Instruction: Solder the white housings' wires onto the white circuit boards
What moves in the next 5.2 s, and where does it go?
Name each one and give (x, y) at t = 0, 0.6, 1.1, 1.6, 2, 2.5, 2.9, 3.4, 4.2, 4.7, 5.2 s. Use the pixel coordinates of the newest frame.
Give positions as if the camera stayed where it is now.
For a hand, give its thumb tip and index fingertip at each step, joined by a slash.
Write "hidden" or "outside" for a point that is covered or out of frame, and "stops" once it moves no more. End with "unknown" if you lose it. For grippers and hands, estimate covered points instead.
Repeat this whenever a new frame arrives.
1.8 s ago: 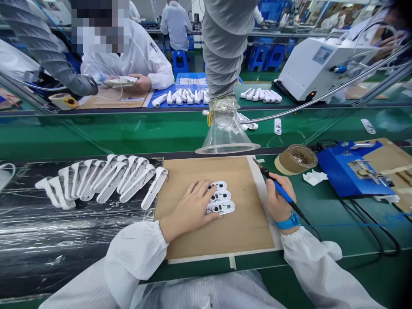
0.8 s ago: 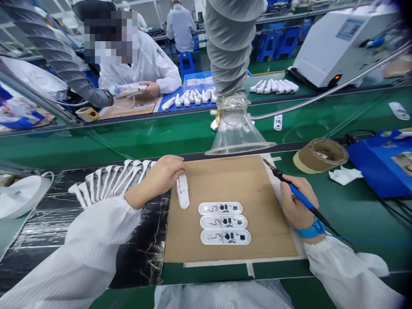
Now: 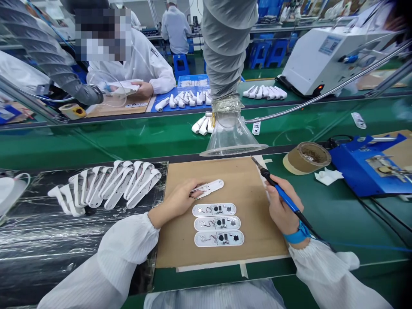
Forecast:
blue soldering iron: (283, 195) (263, 187) (273, 188) (273, 189) (273, 188) (274, 187) (272, 191) (266, 198) (310, 211) (315, 217) (310, 219)
white housing with wires: (208, 188) (234, 191) (242, 188) (244, 189) (244, 188) (235, 183) (234, 194) (241, 186) (229, 175) (237, 180) (238, 183)
left hand: (200, 189)/(206, 184) (223, 194)/(227, 197) (225, 192)/(226, 193) (226, 193)/(226, 197) (226, 191)/(234, 195) (221, 186)/(224, 193) (218, 197)/(222, 203) (229, 190)/(233, 195) (222, 175)/(220, 183) (232, 201)/(235, 206) (232, 202)/(233, 207)
right hand: (267, 187)/(267, 178) (246, 182)/(249, 176) (257, 180)/(259, 177) (258, 179)/(260, 178) (258, 180)/(261, 177) (258, 179)/(262, 175) (257, 181)/(259, 178) (253, 189)/(254, 186) (300, 202)/(292, 187) (302, 209)/(291, 200) (292, 210)/(283, 208)

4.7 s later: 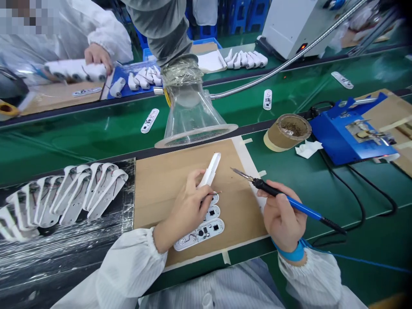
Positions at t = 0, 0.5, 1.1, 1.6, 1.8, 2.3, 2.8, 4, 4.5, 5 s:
blue soldering iron: (291, 202) (287, 204) (281, 200) (273, 195) stops
right hand: (279, 194)/(268, 186) (270, 195)/(260, 195) (264, 193)/(255, 193) (257, 189)/(250, 191) (256, 189)/(249, 190) stops

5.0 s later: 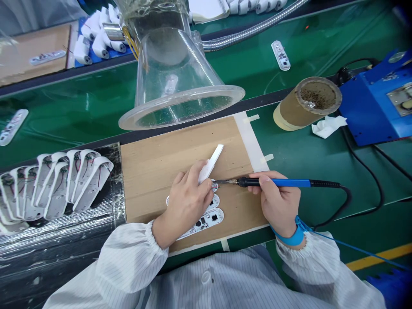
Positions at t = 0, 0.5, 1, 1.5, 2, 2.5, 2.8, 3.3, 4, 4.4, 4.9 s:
blue soldering iron: (281, 183) (286, 183) (300, 187) (296, 189) (291, 190) (269, 191) (263, 192) (262, 191) stops
white housing with wires: (210, 164) (210, 164) (206, 162) (199, 163) (201, 164) stops
white oval circuit board: (212, 186) (212, 186) (210, 185) (191, 185) (191, 187) (189, 192) stops
left hand: (207, 183)/(207, 189) (207, 183)/(207, 188) (204, 185)/(205, 185) (189, 186)/(195, 180) (187, 183)/(190, 184) (188, 185)/(192, 187) (188, 186)/(191, 189) (189, 186)/(192, 191) stops
right hand: (259, 175)/(251, 179) (265, 174)/(256, 176) (281, 176)/(269, 177) (278, 178)/(267, 178) (274, 179)/(264, 179) (252, 183)/(243, 184) (246, 184)/(238, 186) (245, 184)/(237, 186) stops

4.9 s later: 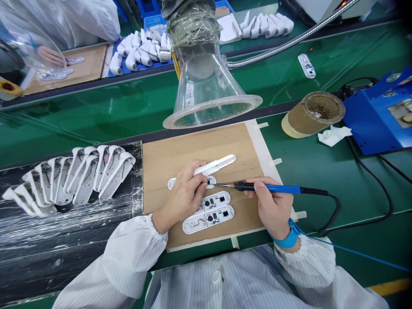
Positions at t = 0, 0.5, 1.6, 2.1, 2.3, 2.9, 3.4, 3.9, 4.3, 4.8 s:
right hand: (254, 181)/(247, 183) (255, 180)/(248, 183) (261, 179)/(251, 182) (263, 180)/(253, 181) (263, 180)/(253, 181) (258, 182)/(249, 184) stops

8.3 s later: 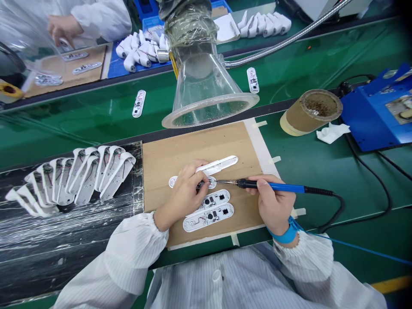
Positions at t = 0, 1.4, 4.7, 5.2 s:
white housing with wires: (217, 166) (218, 166) outside outside
pair of white oval circuit boards: hidden hidden (152, 99) (140, 102)
left hand: (206, 180)/(207, 186) (207, 183)/(209, 190) (159, 109)/(152, 105) (148, 111)/(141, 107)

